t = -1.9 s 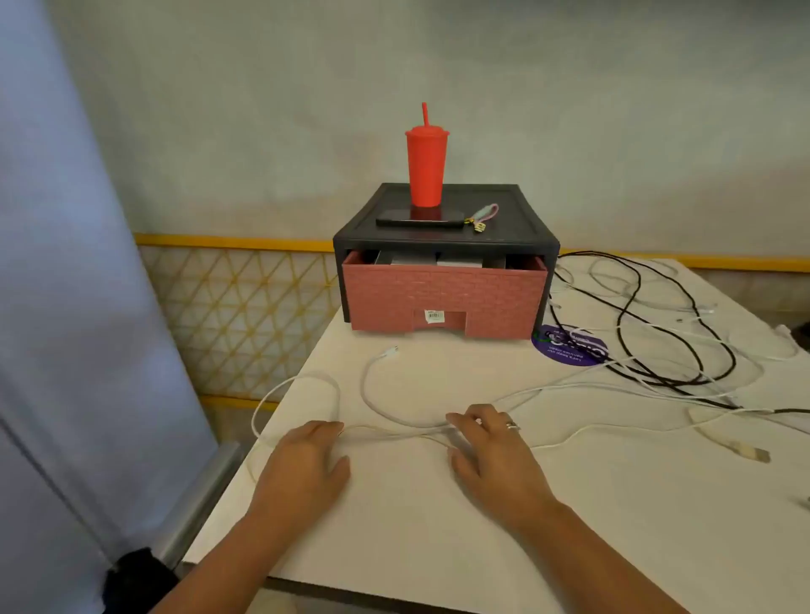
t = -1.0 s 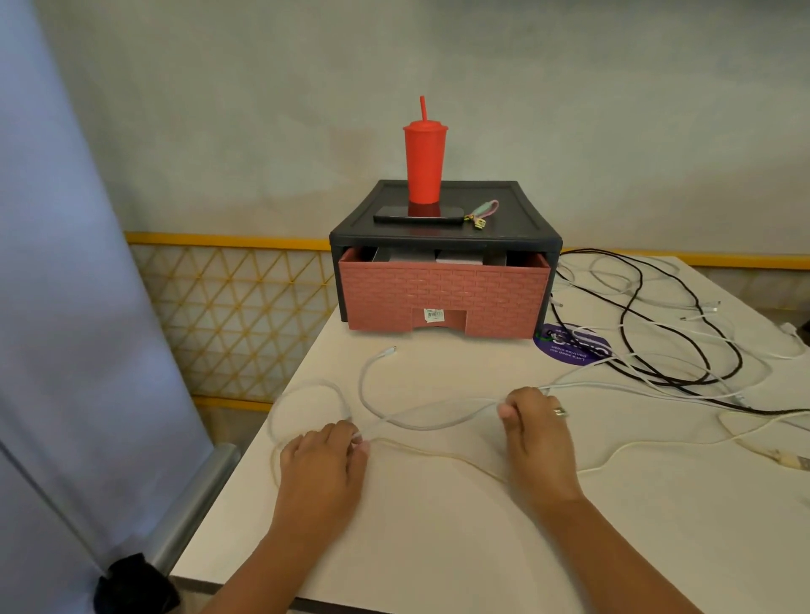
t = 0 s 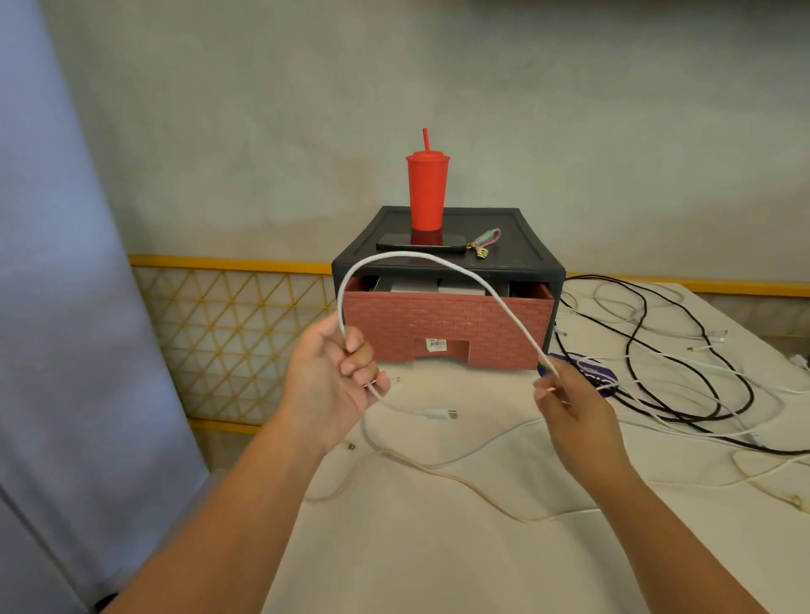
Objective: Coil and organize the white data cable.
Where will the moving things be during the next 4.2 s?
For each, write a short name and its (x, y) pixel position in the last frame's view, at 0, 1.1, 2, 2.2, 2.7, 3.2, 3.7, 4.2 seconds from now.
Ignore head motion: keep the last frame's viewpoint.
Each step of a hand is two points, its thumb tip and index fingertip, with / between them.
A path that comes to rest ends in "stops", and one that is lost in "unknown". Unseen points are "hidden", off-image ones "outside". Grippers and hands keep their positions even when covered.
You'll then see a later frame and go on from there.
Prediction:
white data cable: (437, 260) (498, 364) (577, 279) (569, 251) (531, 365) (491, 253) (445, 292) (498, 324)
left hand: (340, 314)/(350, 348) (292, 253)/(265, 234) (367, 257)/(395, 272) (358, 263)/(387, 264) (380, 254)/(416, 264) (439, 232)/(464, 267) (441, 234)/(454, 195) (493, 317)/(511, 325)
right hand: (538, 384)/(527, 362) (644, 448)/(657, 453) (711, 187)/(677, 186) (757, 167)/(730, 160) (718, 291)/(689, 257) (481, 300)/(460, 288) (451, 352)/(424, 362) (504, 314)/(520, 322)

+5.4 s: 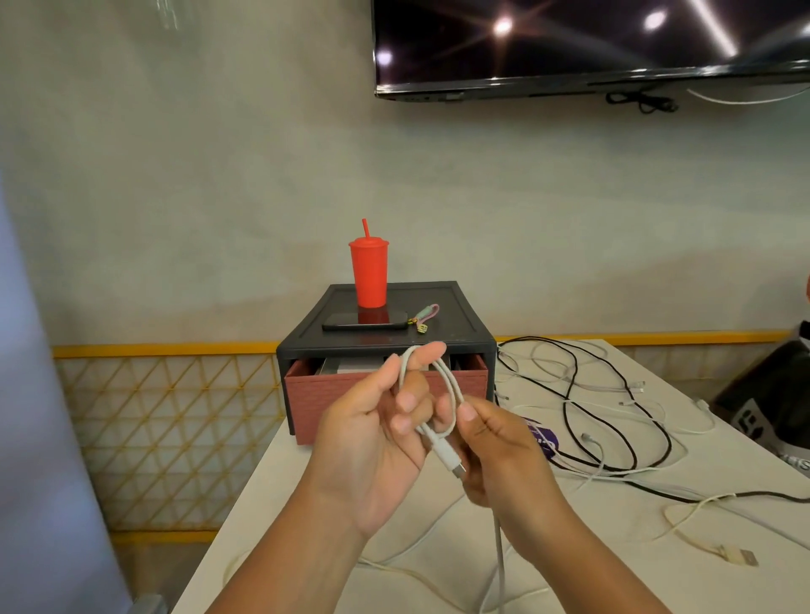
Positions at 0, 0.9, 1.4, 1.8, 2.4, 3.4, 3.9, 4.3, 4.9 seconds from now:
white data cable: (433, 386) (466, 443) (456, 410) (464, 413) (459, 399) (465, 404) (436, 443) (401, 426) (401, 442)
left hand: (409, 359)/(456, 347) (476, 428)/(504, 447) (481, 425)/(482, 417) (480, 480)/(456, 406) (427, 401)/(438, 358) (445, 391)/(473, 412) (433, 387)/(460, 427) (375, 398)/(408, 375) (420, 447)/(435, 465)
right hand: (453, 400)/(430, 431) (465, 402)/(465, 408) (481, 357)/(460, 399) (494, 372)/(481, 401) (489, 354)/(473, 400) (484, 353)/(467, 390) (446, 392)/(431, 429) (455, 519)/(423, 512) (415, 483)/(412, 489)

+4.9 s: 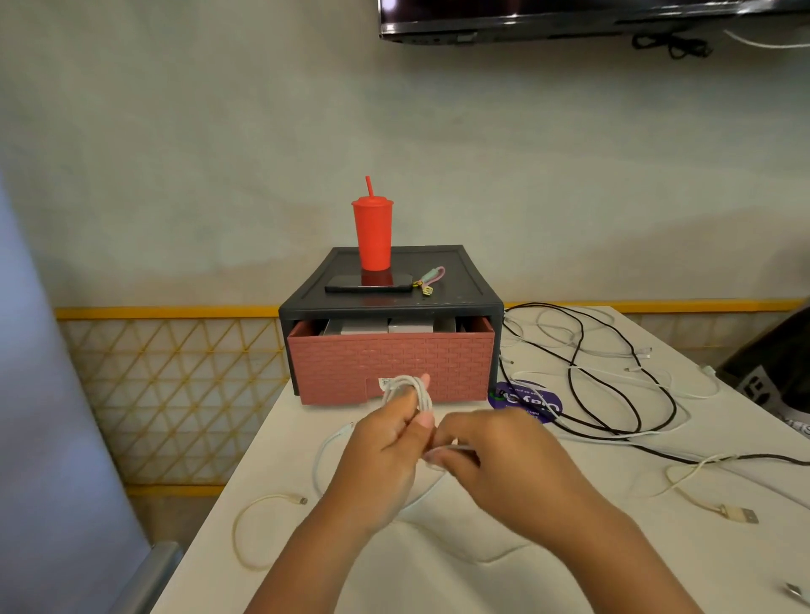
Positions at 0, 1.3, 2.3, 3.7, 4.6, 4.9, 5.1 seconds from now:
white data cable: (408, 399) (391, 461) (355, 391) (401, 402) (412, 418) (408, 414) (403, 411)
left hand: (427, 404)/(443, 422) (370, 432)/(378, 452) (337, 382)/(354, 373) (397, 408)/(422, 411) (400, 397)/(403, 420) (391, 393)/(403, 421) (382, 386)/(397, 417)
right hand: (422, 439)/(419, 445) (471, 443)/(470, 463) (428, 432)/(406, 414) (449, 396)/(449, 398) (426, 417)/(422, 412) (402, 435)/(411, 419) (409, 437)/(410, 423)

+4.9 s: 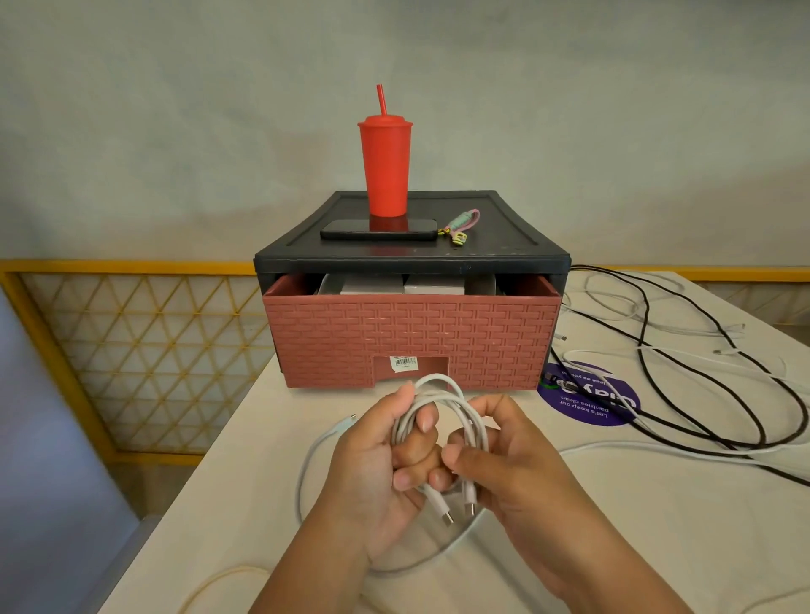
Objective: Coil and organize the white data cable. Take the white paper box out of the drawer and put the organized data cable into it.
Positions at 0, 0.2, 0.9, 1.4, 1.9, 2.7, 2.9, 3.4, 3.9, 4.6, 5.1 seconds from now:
white data cable: (445, 428) (434, 420) (470, 413) (619, 457) (659, 496) stops
red woven-pattern plastic drawer: (411, 339) (411, 339) (411, 339) (411, 339) (411, 339) (411, 339) (411, 339) (411, 339) (411, 338) (404, 403) (405, 421)
left hand: (412, 383)/(432, 431) (398, 372)/(422, 422) (420, 382)/(460, 404) (515, 484)/(501, 435) (477, 468)/(477, 480) (478, 452)/(470, 428) (466, 439)/(458, 412) (405, 340)/(416, 352) (389, 317)/(406, 351) (379, 380)/(416, 404) (378, 398)/(408, 430)
right hand: (428, 452)/(441, 423) (437, 449)/(440, 430) (500, 399)/(486, 392) (617, 423)/(617, 437) (658, 463)/(662, 478) (696, 379)/(664, 414) (702, 366)/(665, 383) (587, 331)/(589, 290) (538, 258)/(534, 241) (537, 258)/(536, 242) (529, 266)/(530, 248)

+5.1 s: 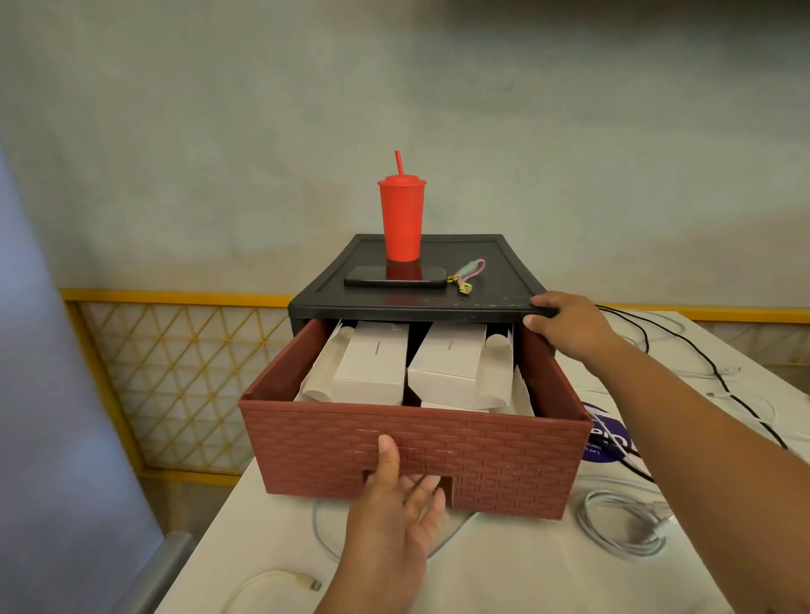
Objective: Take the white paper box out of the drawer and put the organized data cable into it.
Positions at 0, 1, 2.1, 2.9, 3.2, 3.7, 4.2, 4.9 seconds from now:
red woven-pattern plastic drawer: (413, 454) (406, 460) (406, 460) (406, 460) (407, 438) (413, 421) (416, 376) (415, 368)
white paper box: (456, 366) (448, 368) (518, 598) (444, 571) (445, 555) (449, 538) (424, 456) (440, 430)
left hand: (391, 434)/(416, 462) (374, 423)/(369, 435) (391, 544)/(417, 481) (411, 543)/(382, 485) (396, 544)/(364, 476) (403, 529)/(379, 479) (379, 465)/(366, 431) (395, 440)/(381, 408)
right hand: (525, 318)/(527, 300) (478, 357)/(472, 350) (613, 477)/(625, 456) (557, 510)/(546, 485) (551, 443)/(563, 430) (532, 411)/(548, 399) (521, 378)/(533, 366) (536, 383)/(544, 386)

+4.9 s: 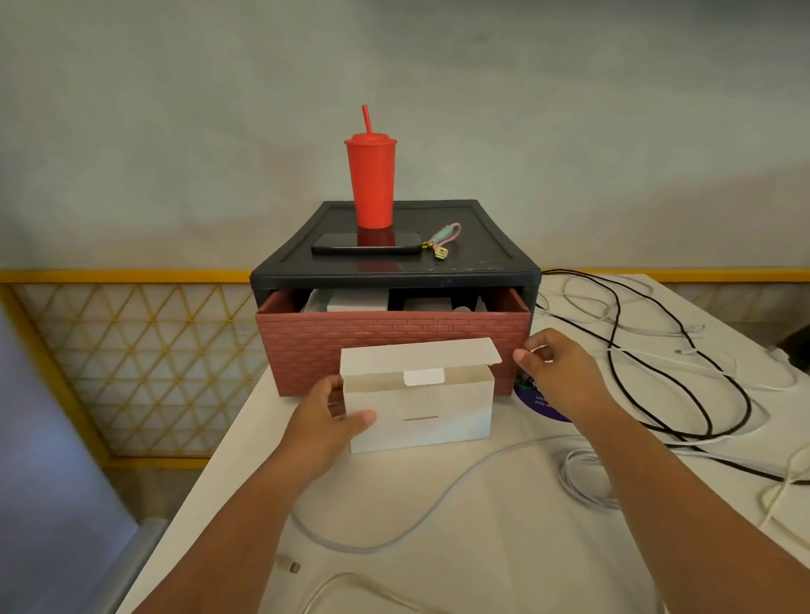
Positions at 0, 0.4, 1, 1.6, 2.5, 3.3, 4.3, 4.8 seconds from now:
white data cable: (587, 479) (587, 479) (600, 480) (580, 452) (439, 390) hidden hidden hidden
white paper box: (419, 399) (422, 398) (425, 400) (425, 405) (423, 404) (434, 404) (442, 396) (442, 396)
cream USB cable: (386, 592) (386, 592) (386, 592) (386, 592) (386, 592) (386, 592) (390, 584) (417, 548)
left hand: (372, 412)/(356, 380) (371, 394)/(345, 369) (386, 388)/(377, 398) (378, 396)/(364, 343) (376, 397)/(356, 338) (377, 396)/(366, 352) (376, 423)/(371, 415) (401, 459)/(395, 459)
right hand: (514, 347)/(522, 349) (632, 426)/(631, 424) (605, 472)/(621, 476) (600, 428)/(600, 437) (466, 380)/(466, 384) (488, 420)/(490, 393) (400, 575)/(423, 578) (431, 530)/(426, 533)

